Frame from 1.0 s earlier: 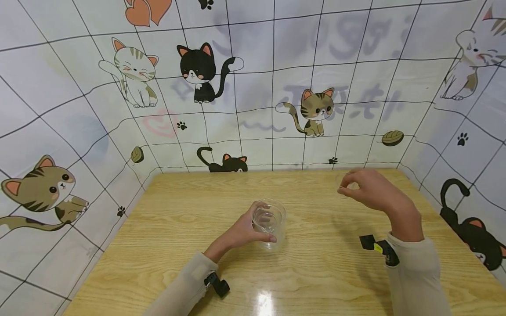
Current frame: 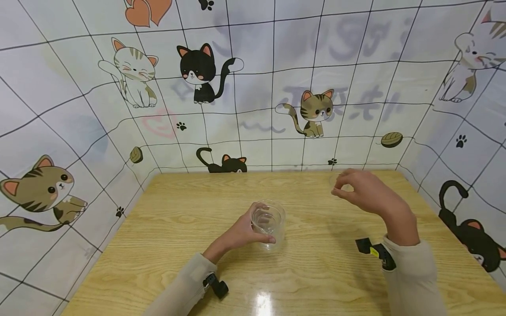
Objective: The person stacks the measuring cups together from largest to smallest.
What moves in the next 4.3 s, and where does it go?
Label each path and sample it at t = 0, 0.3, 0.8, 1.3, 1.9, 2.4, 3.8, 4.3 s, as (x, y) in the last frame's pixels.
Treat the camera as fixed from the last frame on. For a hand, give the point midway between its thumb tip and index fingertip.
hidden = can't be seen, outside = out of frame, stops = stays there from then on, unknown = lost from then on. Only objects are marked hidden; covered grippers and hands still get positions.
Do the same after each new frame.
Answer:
small clear plastic measuring cup: (342, 185) (337, 184) (328, 185) (325, 187) (323, 186) (320, 186) (311, 188) (308, 190)
right hand: (337, 195) (333, 197) (327, 199) (325, 200) (323, 199) (320, 199) (311, 201) (309, 203)

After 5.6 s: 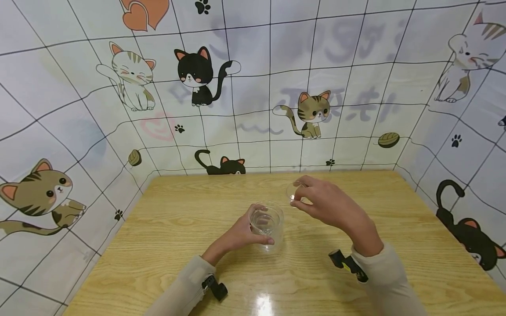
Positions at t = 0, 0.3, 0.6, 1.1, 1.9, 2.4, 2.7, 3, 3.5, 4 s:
small clear plastic measuring cup: (296, 194) (293, 195) (290, 197) (286, 199) (282, 202) (280, 203) (279, 203) (276, 204) (274, 206) (270, 210)
right hand: (298, 206) (295, 208) (292, 210) (290, 211) (286, 213) (285, 215) (284, 215) (281, 217) (278, 220) (274, 222)

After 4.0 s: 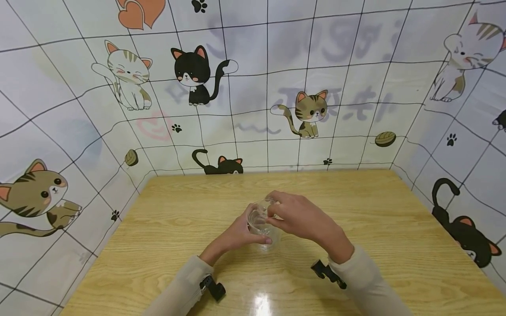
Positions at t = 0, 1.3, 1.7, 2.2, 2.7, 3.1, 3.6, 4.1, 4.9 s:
small clear plastic measuring cup: (268, 210) (261, 217) stops
right hand: (272, 222) (266, 228) stops

